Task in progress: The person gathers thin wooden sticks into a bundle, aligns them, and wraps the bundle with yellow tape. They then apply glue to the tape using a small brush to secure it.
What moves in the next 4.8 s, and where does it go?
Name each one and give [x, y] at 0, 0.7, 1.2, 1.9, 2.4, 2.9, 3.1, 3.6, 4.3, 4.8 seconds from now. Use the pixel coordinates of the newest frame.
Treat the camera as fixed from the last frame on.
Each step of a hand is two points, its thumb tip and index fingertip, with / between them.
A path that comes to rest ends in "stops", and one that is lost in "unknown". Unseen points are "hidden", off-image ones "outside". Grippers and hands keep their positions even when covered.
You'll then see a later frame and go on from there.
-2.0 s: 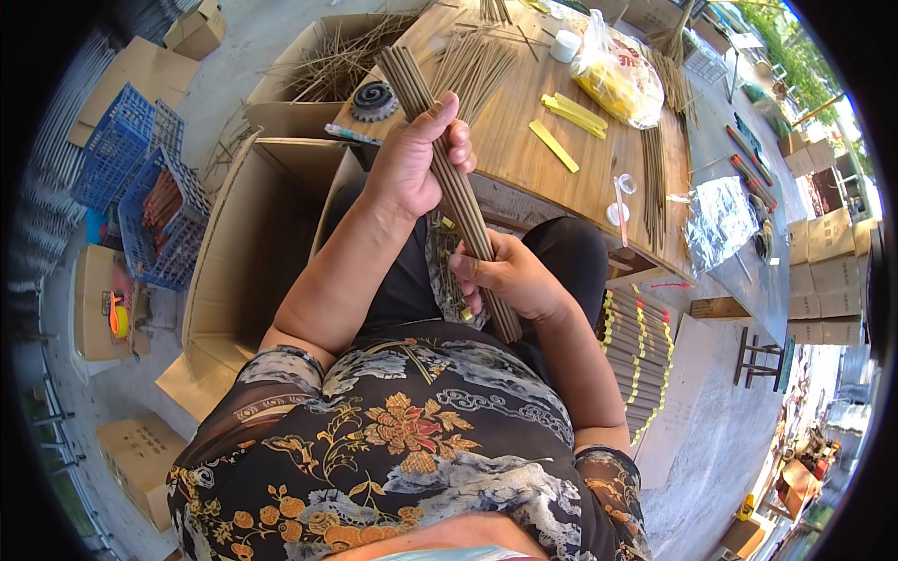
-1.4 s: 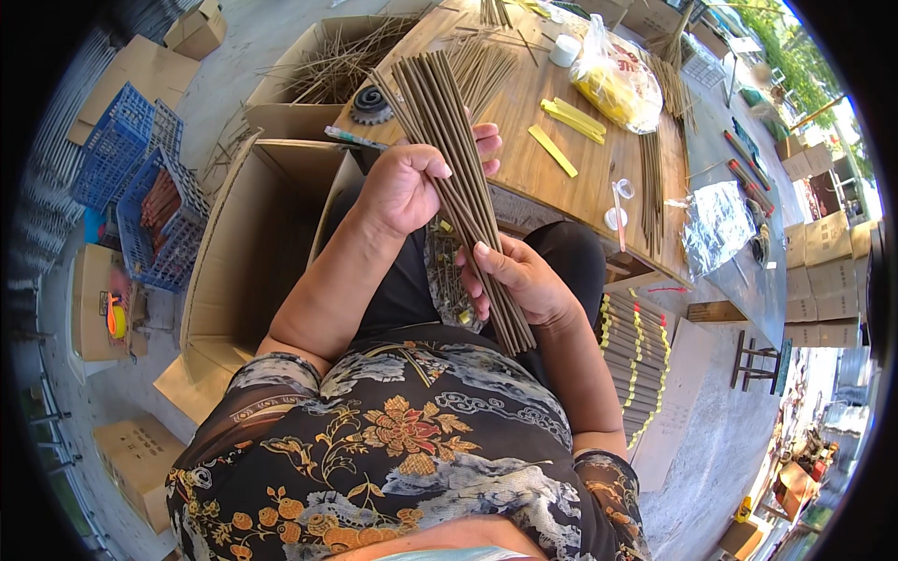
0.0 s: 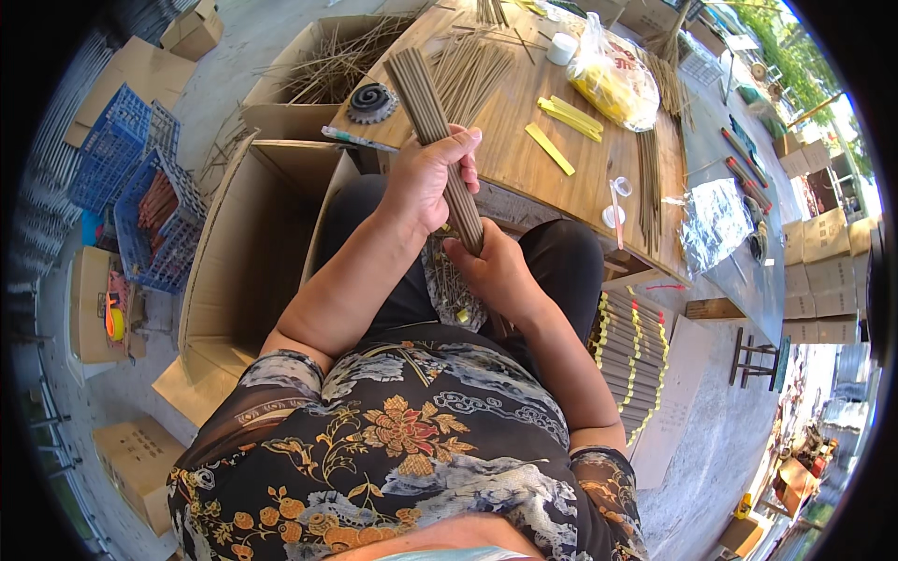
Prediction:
bundle of thin wooden sticks: [459, 201] [457, 202] [454, 197] [454, 207] [444, 191] [438, 169] [433, 163] [445, 171] [484, 180] [497, 168]
left hand: [474, 129]/[472, 134] [467, 117]/[467, 125] [467, 117]/[461, 131] [455, 113]/[459, 126] [439, 87]/[444, 99] [454, 89]/[452, 96] [450, 85]/[444, 92] [452, 77]/[450, 86] [456, 142]/[477, 150] [405, 24]/[420, 35]
right hand: [444, 246]/[460, 253] [441, 256]/[462, 262] [438, 240]/[461, 242] [432, 263]/[451, 258] [457, 268]/[448, 240] [464, 241]/[461, 197] [472, 238]/[472, 195] [449, 244]/[450, 213] [472, 228]/[480, 233] [488, 230]/[494, 240]

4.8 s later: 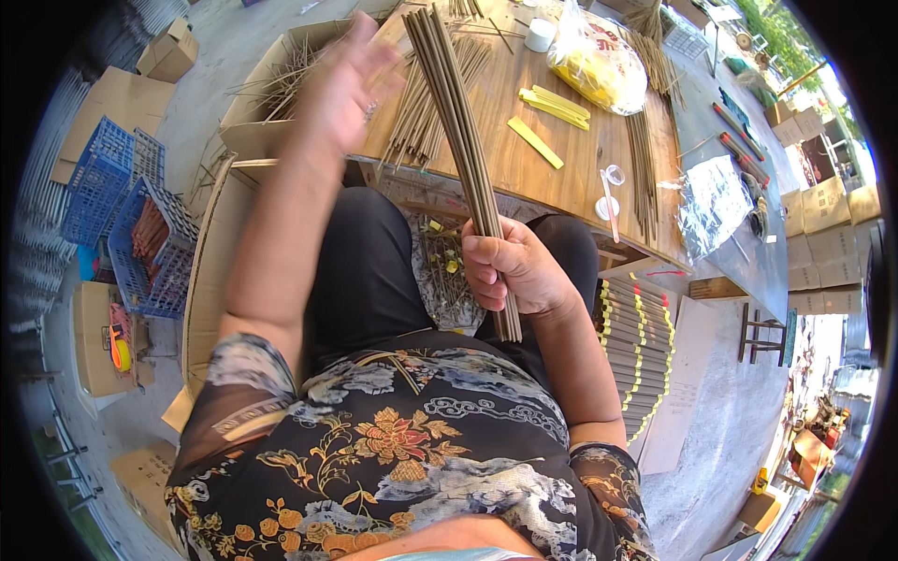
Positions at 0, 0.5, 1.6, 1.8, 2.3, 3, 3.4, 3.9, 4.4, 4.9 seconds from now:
bundle of thin wooden sticks: [473, 175] [439, 197] [431, 215] [428, 222] [409, 215] [403, 210] [402, 210] [366, 187] [333, 174] [347, 180]
left hand: [360, 31]/[379, 39] [436, 108]/[435, 143] [428, 130]/[429, 163] [405, 123]/[414, 155] [381, 118]/[384, 153] [379, 124]/[385, 152] [379, 122]/[385, 154] [306, 92]/[317, 116] [273, 109]/[285, 132] [313, 113]/[324, 137]
right hand: [469, 244]/[477, 252] [426, 260]/[438, 260] [414, 273]/[435, 272] [434, 268]/[431, 273] [455, 267]/[462, 246] [461, 267]/[470, 263] [463, 265]/[473, 267] [492, 283]/[503, 282] [506, 202]/[508, 217] [358, 165]/[376, 160]

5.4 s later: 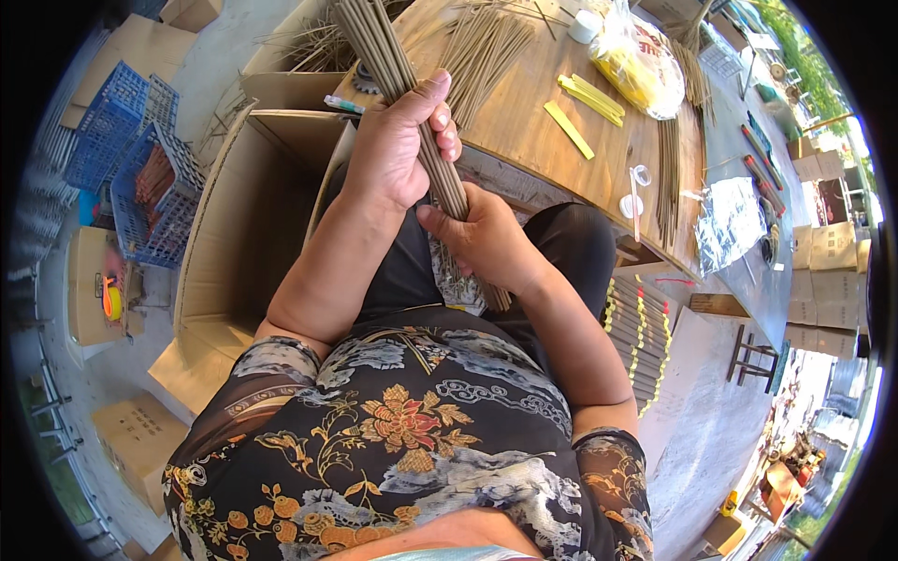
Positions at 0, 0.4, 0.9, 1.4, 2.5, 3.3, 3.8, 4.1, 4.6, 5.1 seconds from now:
bundle of thin wooden sticks: [434, 160] [454, 174] [461, 191] [455, 177] [451, 189] [449, 192] [448, 189] [442, 183] [442, 172] [427, 186]
left hand: [438, 73]/[436, 102] [461, 71]/[465, 102] [466, 70]/[448, 117] [467, 73]/[449, 112] [447, 71]/[457, 97] [442, 72]/[444, 100] [437, 67]/[452, 93] [437, 70]/[440, 104] [462, 101]/[456, 118] [413, 93]/[437, 116]
right hand: [419, 215]/[444, 228] [431, 226]/[456, 234] [441, 246]/[456, 258] [435, 230]/[458, 242] [429, 250]/[450, 259] [427, 251]/[453, 266] [427, 249]/[447, 260] [424, 244]/[450, 251] [445, 229]/[467, 226] [421, 265]/[445, 253]

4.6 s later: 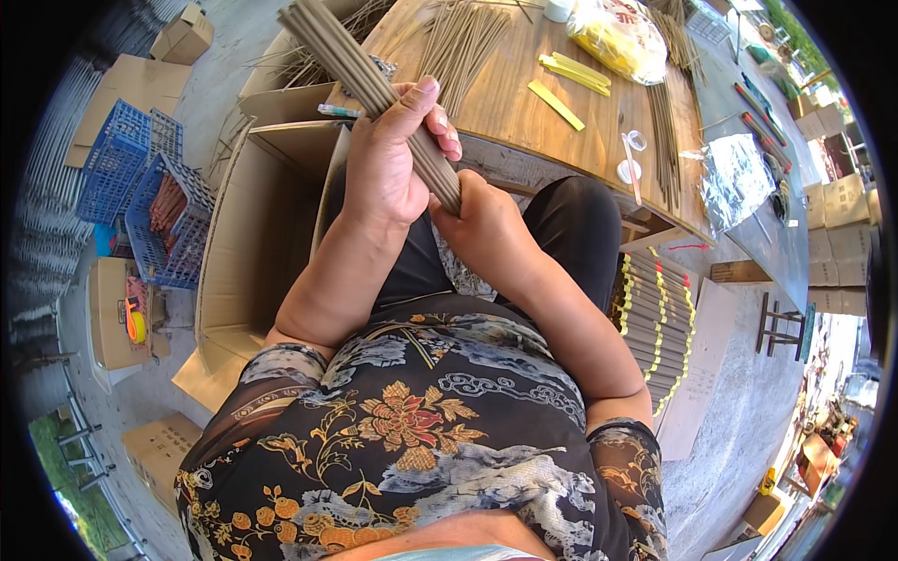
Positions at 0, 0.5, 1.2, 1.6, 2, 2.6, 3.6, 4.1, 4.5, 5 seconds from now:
bundle of thin wooden sticks: [421, 151] [402, 161] [377, 172] [383, 171] [385, 175] [375, 169] [367, 121] [415, 113] [423, 131] [426, 130]
left hand: [424, 82]/[422, 99] [371, 79]/[394, 94] [319, 106]/[347, 109] [333, 107]/[366, 108] [336, 100]/[364, 108] [297, 83]/[326, 90] [319, 39]/[330, 50] [403, 36]/[404, 55] [409, 45]/[445, 63] [401, 43]/[414, 77]
right hand: [434, 208]/[457, 203] [411, 240]/[437, 230] [433, 243]/[452, 231] [438, 236]/[457, 219] [436, 236]/[452, 222] [446, 242]/[459, 238] [540, 129]/[551, 142] [421, 173]/[443, 126] [415, 182]/[441, 198] [428, 181]/[459, 197]

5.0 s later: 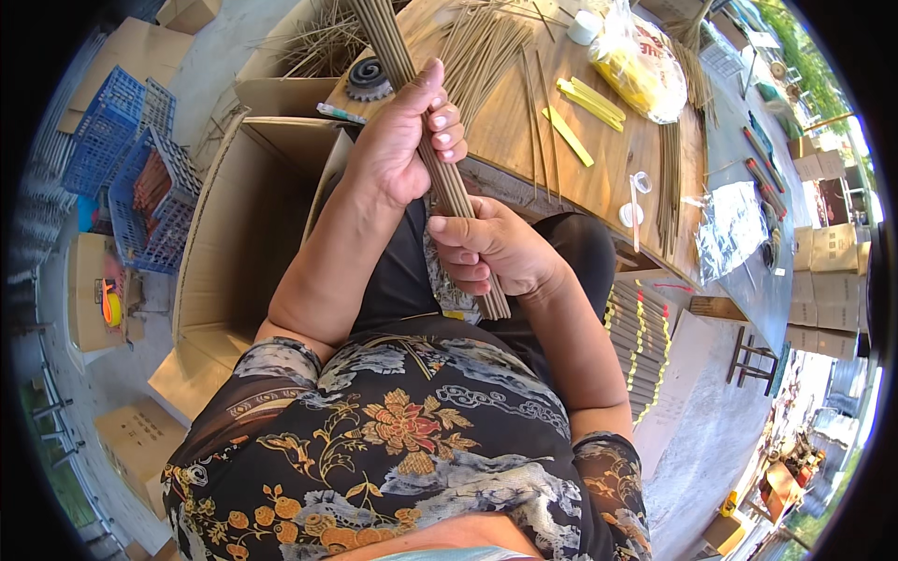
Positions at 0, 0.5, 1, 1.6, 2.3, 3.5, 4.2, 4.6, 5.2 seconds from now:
bundle of thin wooden sticks: [441, 165] [440, 169] [397, 130] [414, 144] [409, 150] [448, 179] [467, 167] [480, 138] [537, 62]
thin wooden stick: [551, 126] [551, 126] [553, 120] [531, 145] [410, 131] hidden hidden hidden hidden
left hand: [426, 58]/[435, 101] [432, 73]/[434, 112] [344, 42]/[357, 80] [379, 61]/[395, 98] [368, 58]/[391, 90] [423, 48]/[435, 85] [486, 55]/[472, 89] outside/[489, 25] [594, 42]/[570, 48]
right hand: [436, 223]/[467, 241] [430, 230]/[454, 238] [546, 159]/[550, 172] [538, 170]/[543, 151] [473, 239]/[460, 194] [455, 225]/[473, 249] [440, 209]/[455, 221] [457, 226]/[464, 228] [491, 96]/[494, 87]

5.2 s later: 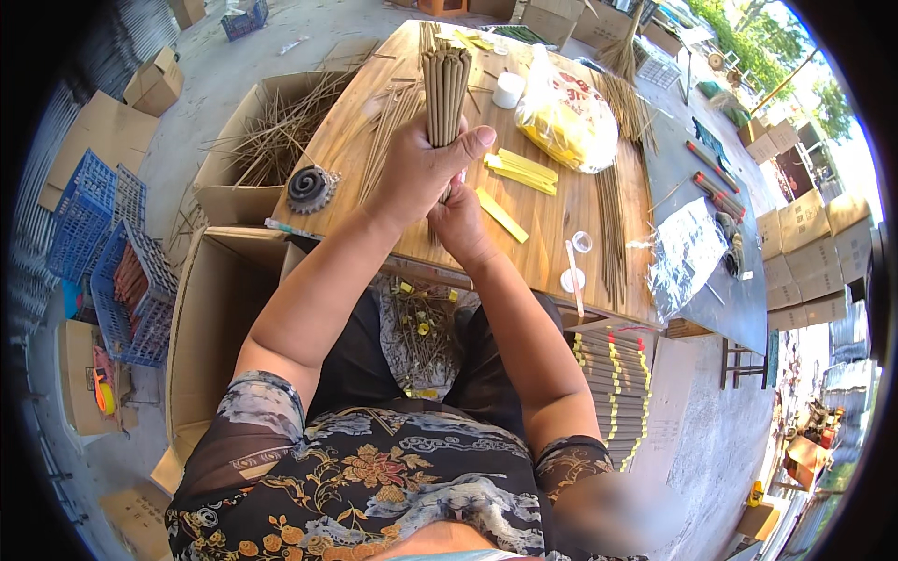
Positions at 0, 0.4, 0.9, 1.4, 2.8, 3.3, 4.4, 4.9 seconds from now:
bundle of thin wooden sticks: [443, 161] [439, 159] [432, 155] [434, 161] [577, 292] [474, 265] [407, 267] [534, 279]
left hand: [488, 134]/[466, 146] [478, 130]/[456, 150] [471, 118]/[453, 137] [481, 140]/[466, 149] [523, 334]/[532, 307] [493, 282]/[486, 258] [421, 279]/[424, 236] [488, 313]/[495, 276]
right hand: [411, 200]/[414, 189] [413, 193]/[411, 180] [405, 212]/[407, 211] [405, 198]/[412, 182] [590, 259]/[573, 266] [476, 198]/[481, 192] [377, 257]/[406, 256] [577, 252]/[561, 262]

